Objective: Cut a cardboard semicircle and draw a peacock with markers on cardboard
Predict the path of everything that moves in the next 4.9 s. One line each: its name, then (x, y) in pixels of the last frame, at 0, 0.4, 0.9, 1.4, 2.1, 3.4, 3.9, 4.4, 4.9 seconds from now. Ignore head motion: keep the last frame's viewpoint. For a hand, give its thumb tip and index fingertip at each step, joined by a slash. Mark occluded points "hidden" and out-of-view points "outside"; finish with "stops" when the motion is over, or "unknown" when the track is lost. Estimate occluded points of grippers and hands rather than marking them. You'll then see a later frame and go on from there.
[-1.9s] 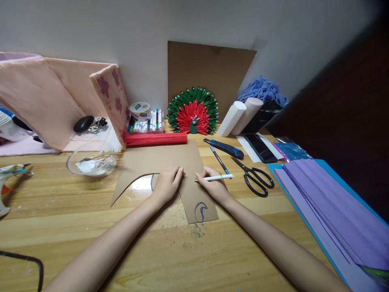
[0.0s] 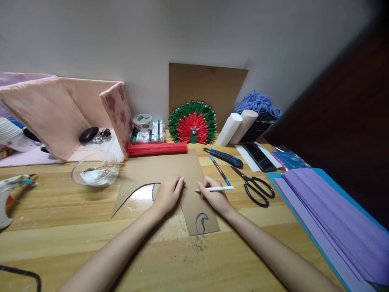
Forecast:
right hand: (198, 183)/(205, 192) (197, 185)/(205, 193) (195, 186)/(204, 193) (194, 190)/(202, 197) (194, 192)/(203, 199) (197, 191)/(206, 197) (197, 194)/(206, 199) (197, 190)/(204, 196) (196, 194)/(205, 200)

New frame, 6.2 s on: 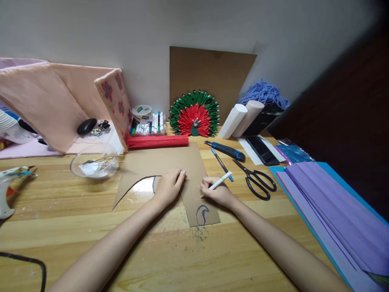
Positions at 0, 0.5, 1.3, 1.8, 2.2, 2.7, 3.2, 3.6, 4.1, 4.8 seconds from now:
right hand: (201, 187)/(209, 193) (200, 186)/(209, 192) (201, 186)/(209, 192) (201, 187)/(208, 194) (200, 188)/(207, 195) (202, 185)/(209, 192) (201, 184)/(209, 191) (202, 183)/(209, 191) (197, 182)/(201, 185) (198, 182)/(207, 186)

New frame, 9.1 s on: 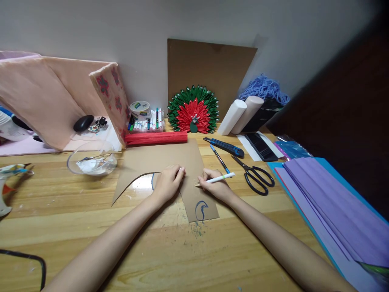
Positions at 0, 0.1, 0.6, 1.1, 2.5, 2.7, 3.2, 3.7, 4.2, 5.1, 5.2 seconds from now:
right hand: (198, 179)/(206, 184) (198, 178)/(206, 184) (200, 179)/(208, 184) (198, 177)/(205, 183) (200, 176)/(208, 182) (201, 175)/(209, 181) (200, 175)/(207, 181) (200, 174)/(208, 180) (195, 179)/(203, 183) (195, 187)/(204, 189) (196, 188)/(204, 190)

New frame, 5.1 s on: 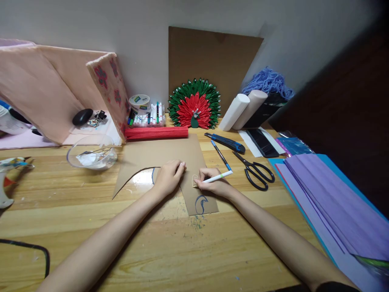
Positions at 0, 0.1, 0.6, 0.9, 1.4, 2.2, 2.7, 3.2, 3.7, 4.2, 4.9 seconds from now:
white marker pen: (214, 178) (214, 179) (216, 177) (218, 172) (216, 173) (218, 173) (218, 175) (218, 171) stops
right hand: (196, 182)/(204, 184) (196, 183)/(204, 185) (200, 182)/(208, 183) (198, 171)/(207, 176) (197, 173)/(205, 178) (201, 176)/(210, 179) (201, 180)/(210, 182) (200, 171)/(208, 177) stops

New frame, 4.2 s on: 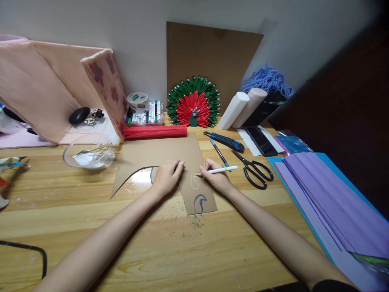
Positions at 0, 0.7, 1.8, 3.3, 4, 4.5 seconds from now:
white marker pen: (218, 170) (217, 170) (214, 173) (213, 176) stops
right hand: (200, 167)/(207, 174) (200, 169)/(208, 174) (198, 169)/(201, 171) (196, 170)/(203, 177) (193, 176)/(200, 182) (193, 178)/(202, 183)

